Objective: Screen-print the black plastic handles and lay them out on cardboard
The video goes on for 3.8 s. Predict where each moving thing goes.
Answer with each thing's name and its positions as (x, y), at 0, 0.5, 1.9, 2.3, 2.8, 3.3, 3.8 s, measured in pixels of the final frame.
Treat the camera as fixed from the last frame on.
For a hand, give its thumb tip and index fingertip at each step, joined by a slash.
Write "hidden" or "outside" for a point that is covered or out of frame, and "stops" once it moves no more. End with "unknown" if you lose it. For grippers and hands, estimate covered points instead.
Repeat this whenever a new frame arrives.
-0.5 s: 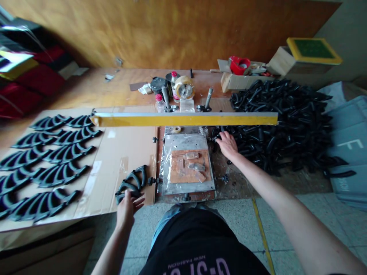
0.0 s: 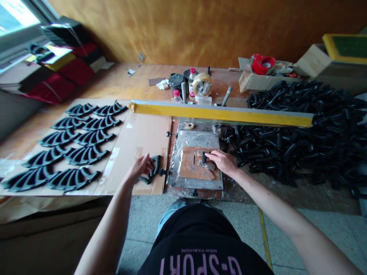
screen-printing frame with green mesh: (215, 118) (202, 158) (221, 120) (224, 117) stops
nested bunch of black plastic handles: (151, 168) (151, 168) (151, 168) (151, 168) (141, 172) (138, 148) (139, 146)
black plastic handle: (137, 178) (134, 179) (134, 179) (134, 179) (128, 183) (121, 150) (121, 147)
black plastic handle: (209, 158) hidden (203, 159) (188, 160) (153, 161) (151, 145) (153, 147)
left hand: (151, 151)/(153, 157) (166, 150)/(172, 149) (152, 113)/(170, 118) (183, 167)/(191, 170) (137, 180)/(147, 188) (132, 154)/(131, 159) (149, 153)/(145, 146)
right hand: (213, 157)/(207, 154) (228, 142)/(224, 137) (224, 135)/(225, 137) (194, 165)/(197, 165) (153, 169)/(156, 165) (152, 156)/(151, 149) (153, 162)/(155, 156)

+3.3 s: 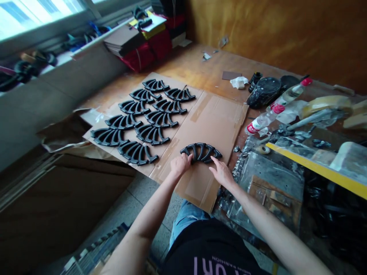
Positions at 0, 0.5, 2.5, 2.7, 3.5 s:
screen-printing frame with green mesh: (321, 162) (321, 162) (321, 162) (321, 162) (279, 203)
nested bunch of black plastic handles: (201, 151) (200, 149) (206, 96) stops
left hand: (193, 155)/(187, 158) (208, 161)/(206, 151) (210, 181)/(205, 171) (210, 182)/(206, 177) (286, 203)/(275, 195)
right hand: (211, 167)/(211, 157) (210, 173)/(211, 165) outside/(349, 228) outside/(354, 226) (354, 223)/(342, 212)

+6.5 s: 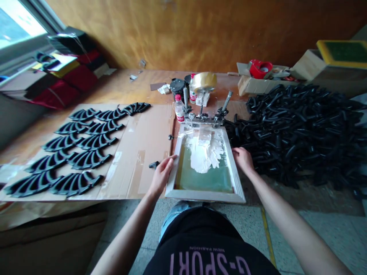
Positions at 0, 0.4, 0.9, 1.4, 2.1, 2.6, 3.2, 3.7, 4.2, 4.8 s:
screen-printing frame with green mesh: (204, 161) (201, 160) (202, 161) (218, 130) (210, 122) (210, 122) (203, 161) (201, 160) (202, 162) (211, 120)
small ink-covered squeegee: (205, 135) (201, 154) (206, 166) (207, 110) (207, 110) (207, 110) (207, 110) (204, 168) (201, 138) (206, 107)
black plastic handle: hidden hidden hidden (205, 161) (174, 167) (150, 172) stops
black plastic handle: hidden hidden hidden hidden (241, 146) (216, 153) hidden hidden hidden (201, 158)
left hand: (173, 159)/(176, 156) (178, 166)/(176, 159) (178, 166)/(175, 160) (155, 123)/(170, 124) unknown
right hand: (232, 146)/(230, 144) (204, 157)/(202, 156) (203, 167)/(200, 166) (226, 138)/(228, 139) (235, 147)/(240, 146) (226, 157)/(219, 149) (227, 147)/(226, 140) (207, 166)/(203, 168) (203, 144)/(199, 134) (203, 165)/(205, 164)

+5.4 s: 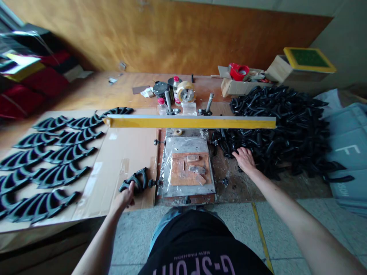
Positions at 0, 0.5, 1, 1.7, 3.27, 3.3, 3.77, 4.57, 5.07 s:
screen-printing frame with green mesh: (190, 123) (198, 122) (191, 162) (188, 162) (214, 123) (214, 123) (214, 123) (190, 163) (190, 163)
small ink-covered squeegee: (189, 109) (189, 109) (189, 109) (190, 164) hidden hidden hidden (187, 145) (190, 170)
black plastic handle: (128, 184) (125, 186) (117, 189) stops
black plastic handle: (237, 153) (196, 165) hidden hidden (118, 196) (119, 196) (114, 193) stops
black plastic handle: hidden hidden hidden hidden (215, 145) (215, 145) (195, 162) hidden hidden
left hand: (136, 183)/(134, 198) (137, 116)/(150, 129) (156, 161)/(160, 156) (165, 170)/(164, 164) (127, 190)/(134, 198) (128, 188)/(135, 197) (133, 157)/(140, 161) (166, 172)/(163, 164) (165, 172)/(164, 165)
right hand: (236, 156)/(232, 155) (203, 165)/(194, 162) (216, 150)/(212, 147) (195, 168)/(191, 170) (214, 149)/(220, 144) (215, 150)/(220, 145) (206, 164)/(200, 159) (188, 150)/(187, 145) (194, 170)/(190, 171)

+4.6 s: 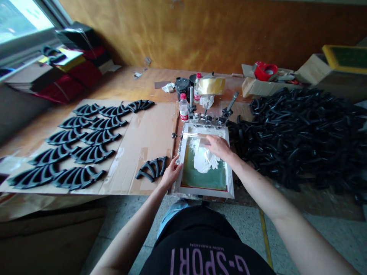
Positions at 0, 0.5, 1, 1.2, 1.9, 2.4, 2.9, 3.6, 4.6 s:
screen-printing frame with green mesh: (205, 159) (205, 159) (214, 150) (229, 119) (224, 119) (224, 119) (212, 154) (205, 158) (229, 122)
small ink-covered squeegee: (204, 141) (205, 166) (211, 122) (211, 122) (211, 122) (211, 122) (211, 122) (210, 164) hidden
black plastic handle: hidden hidden hidden (208, 160) (137, 182) (137, 181) stops
black plastic handle: hidden hidden hidden hidden (248, 150) (208, 161) hidden hidden (207, 159)
left hand: (183, 164)/(180, 157) (183, 164)/(180, 158) (168, 138)/(179, 141) (170, 123)/(180, 122) (142, 178)/(146, 184) (162, 134)/(165, 137) (172, 148)/(179, 147) (183, 167)/(180, 161) (171, 124)/(181, 122)
right hand: (206, 147)/(206, 141) (211, 166)/(206, 166) (235, 124)/(235, 122) (217, 156)/(220, 156) (253, 151)/(248, 152) (214, 162)/(207, 159) unknown

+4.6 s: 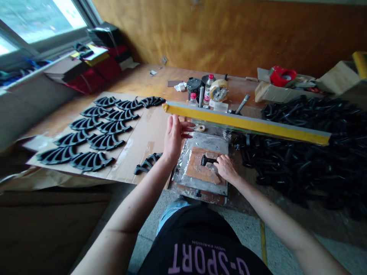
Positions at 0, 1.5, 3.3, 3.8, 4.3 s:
screen-printing frame with green mesh: (235, 125) (198, 123) (198, 123) (198, 123) (214, 159)
black plastic handle: hidden (153, 146) (159, 112) stops
black plastic handle: hidden (147, 144) (154, 110) stops
black plastic handle: hidden (138, 142) (150, 110) stops
black plastic handle: hidden (133, 143) (145, 110) stops
black plastic handle: (141, 169) (121, 142) hidden hidden hidden
black plastic handle: (209, 160) (165, 154) (170, 160) (170, 160) hidden
black plastic handle: hidden hidden (271, 170) (213, 162) hidden
left hand: (178, 120)/(188, 120) (152, 157)/(150, 150) unknown
right hand: (216, 162)/(219, 163) (156, 159)/(156, 158) (276, 171)/(276, 171) (220, 168)/(212, 160) (241, 150)/(236, 148)

